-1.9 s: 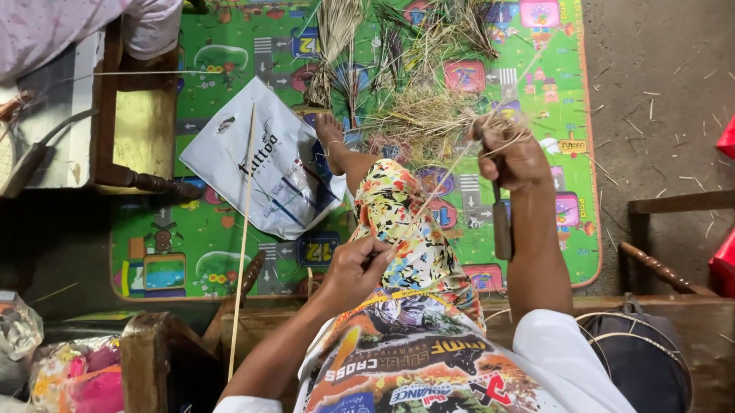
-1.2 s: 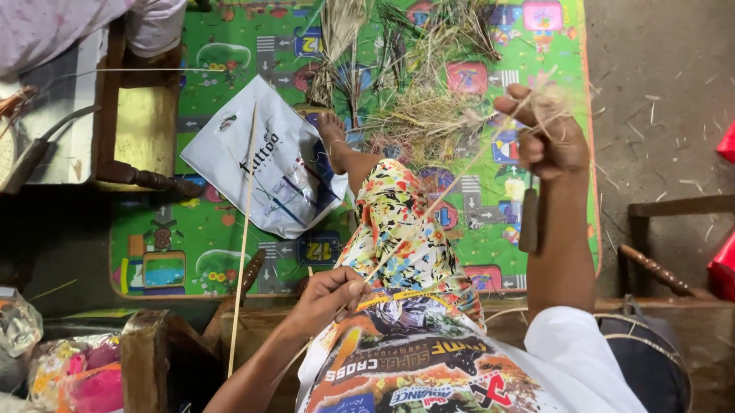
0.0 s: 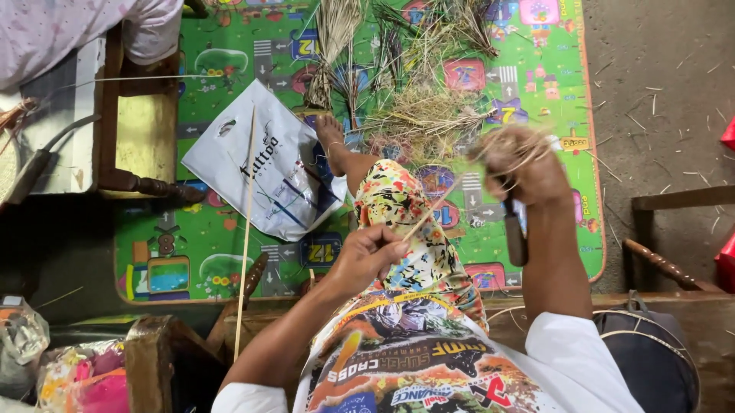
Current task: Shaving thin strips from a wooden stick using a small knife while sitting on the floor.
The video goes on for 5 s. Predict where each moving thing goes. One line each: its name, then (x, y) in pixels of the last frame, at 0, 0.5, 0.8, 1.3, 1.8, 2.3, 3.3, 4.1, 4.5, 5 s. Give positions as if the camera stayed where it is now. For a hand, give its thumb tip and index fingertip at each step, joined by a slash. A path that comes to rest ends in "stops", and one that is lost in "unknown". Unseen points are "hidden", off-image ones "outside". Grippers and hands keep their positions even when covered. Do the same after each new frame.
small knife with dark handle: (510, 210) (466, 233) (515, 198) (450, 237) (529, 191) (435, 225) (454, 225) (513, 164) (546, 159) (430, 210)
thin wooden stick: (434, 206) (403, 209) (427, 212) (396, 210) (362, 246) (326, 162) (439, 137) (436, 175) (95, 262) (293, 247)
left hand: (405, 246)/(404, 247) (414, 210)/(416, 210) (401, 246)/(403, 245) (398, 219)/(398, 219) (371, 252)/(366, 261) (351, 151)/(348, 159) (404, 200)/(403, 205) (347, 300)/(344, 308) (210, 256)/(219, 268) (383, 183)/(381, 174)
right hand: (491, 156)/(490, 144) (428, 191)/(422, 181) (512, 127)/(505, 123) (416, 202)/(409, 186) (539, 115)/(542, 104) (413, 165)/(405, 145) (427, 175)/(427, 166) (503, 100)/(504, 93) (554, 91)/(553, 84) (415, 143)/(411, 145)

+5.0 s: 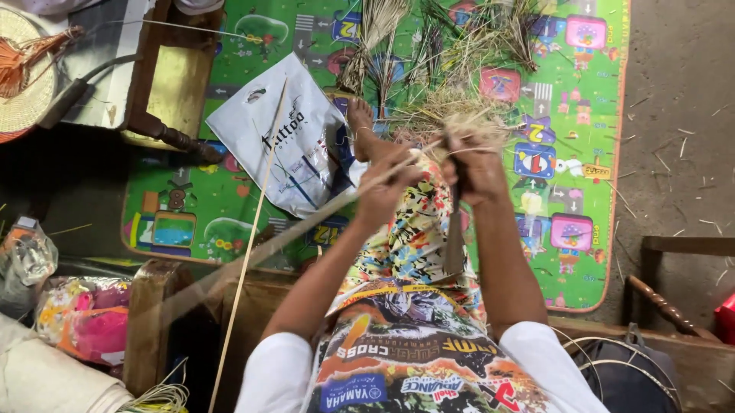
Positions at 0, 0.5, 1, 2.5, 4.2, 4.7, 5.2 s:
small knife with dark handle: (456, 206) (480, 214) (469, 223) (347, 172) hidden hidden hidden
thin wooden stick: (316, 218) (421, 175) (446, 149) (322, 216) (352, 253) (432, 143) (444, 153)
left hand: (419, 168)/(418, 160) (405, 207)/(392, 223) (416, 195)/(419, 202) (341, 218)/(315, 200) unknown
right hand: (454, 137)/(448, 139) (452, 144)/(457, 143) (442, 168)/(441, 156) (356, 144)/(344, 155) (368, 202)/(366, 206) (410, 166)/(416, 173) (469, 129)/(467, 136)

